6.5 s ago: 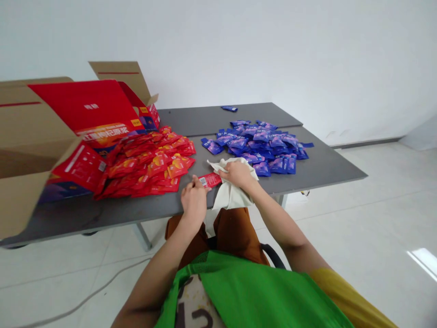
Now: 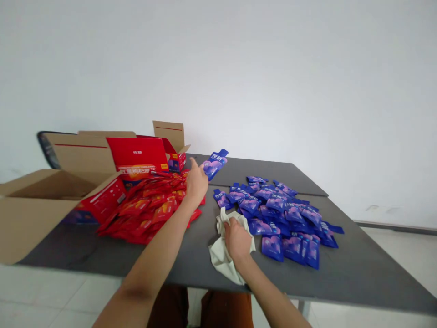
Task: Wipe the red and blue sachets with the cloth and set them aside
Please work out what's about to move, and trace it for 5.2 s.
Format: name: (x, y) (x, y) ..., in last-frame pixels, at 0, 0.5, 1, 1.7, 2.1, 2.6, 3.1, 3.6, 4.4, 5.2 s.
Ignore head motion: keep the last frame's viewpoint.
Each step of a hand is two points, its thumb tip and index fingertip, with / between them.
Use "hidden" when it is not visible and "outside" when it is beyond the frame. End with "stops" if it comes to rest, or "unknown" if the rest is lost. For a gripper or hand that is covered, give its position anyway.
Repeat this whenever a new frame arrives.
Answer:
white cloth: (229, 246) (208, 272) (223, 256) (210, 272) (212, 257) (215, 261) (217, 255) (217, 262) (236, 253) (213, 263)
blue sachet: (214, 164) (208, 203) (199, 255) (194, 260) (198, 247) (198, 250) (199, 249) (200, 251) (200, 230) (205, 233)
left hand: (201, 168)/(193, 161) (201, 246)/(203, 245) (196, 251)/(202, 247) (198, 253)/(200, 248) (199, 250)/(202, 244) (199, 250)/(202, 243) (199, 252)/(203, 243) (200, 251)/(203, 246) (190, 240)/(193, 229) (196, 255)/(174, 233)
right hand: (228, 223)/(229, 226) (201, 237)/(205, 229) (205, 236)/(209, 230) (196, 252)/(203, 244) (200, 236)/(208, 230) (200, 238)/(207, 233) (203, 235)/(209, 231) (203, 241)/(209, 238) (238, 229)/(244, 230) (199, 257)/(197, 242)

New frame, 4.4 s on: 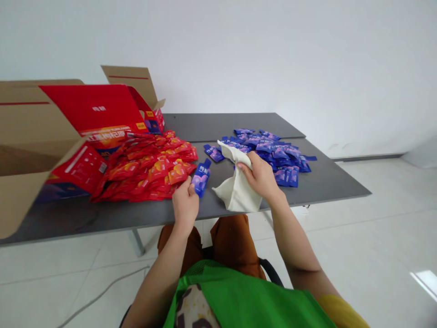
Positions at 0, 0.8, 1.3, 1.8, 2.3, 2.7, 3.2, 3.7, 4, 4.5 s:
white cloth: (238, 184) (218, 199) (221, 192) (218, 193) (216, 192) (215, 182) (217, 183) (220, 191) (230, 181) (227, 191)
blue sachet: (201, 178) (205, 180) (202, 192) (205, 178) (203, 186) (202, 193) (204, 192) (206, 188) (207, 186) (207, 180)
left hand: (194, 186)/(193, 178) (201, 197)/(177, 184) (207, 194)/(177, 176) (205, 194)/(188, 180) (205, 194)/(176, 179) (205, 194)/(185, 179) (207, 194)/(178, 179) (206, 195)/(180, 179) (211, 194)/(193, 181) (212, 195)/(185, 178)
right hand: (238, 165)/(243, 166) (206, 197)/(200, 187) (209, 193)/(203, 186) (208, 192)/(201, 194) (207, 191)/(201, 188) (204, 182)/(201, 175) (205, 185)/(203, 184) (211, 198)/(212, 202) (216, 184)/(216, 175) (217, 195)/(225, 199)

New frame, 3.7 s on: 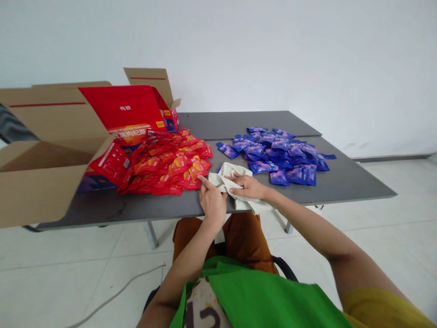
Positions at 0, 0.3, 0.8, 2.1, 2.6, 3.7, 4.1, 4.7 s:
white cloth: (238, 187) (245, 178) (243, 188) (229, 196) (229, 192) (232, 188) (234, 187) (239, 191)
blue sachet: (223, 184) (224, 182) (224, 176) (222, 173) (260, 148) hidden hidden hidden
left hand: (223, 191)/(199, 174) (228, 190)/(210, 177) (229, 191)/(204, 173) (211, 183)/(210, 185) (215, 186)/(201, 178) unknown
right hand: (229, 193)/(229, 197) (231, 180)/(231, 172) (234, 191)/(241, 196) (220, 168)/(219, 178) (261, 138)/(267, 149) (284, 138)/(296, 145) (282, 142)/(289, 144) (225, 181)/(230, 174)

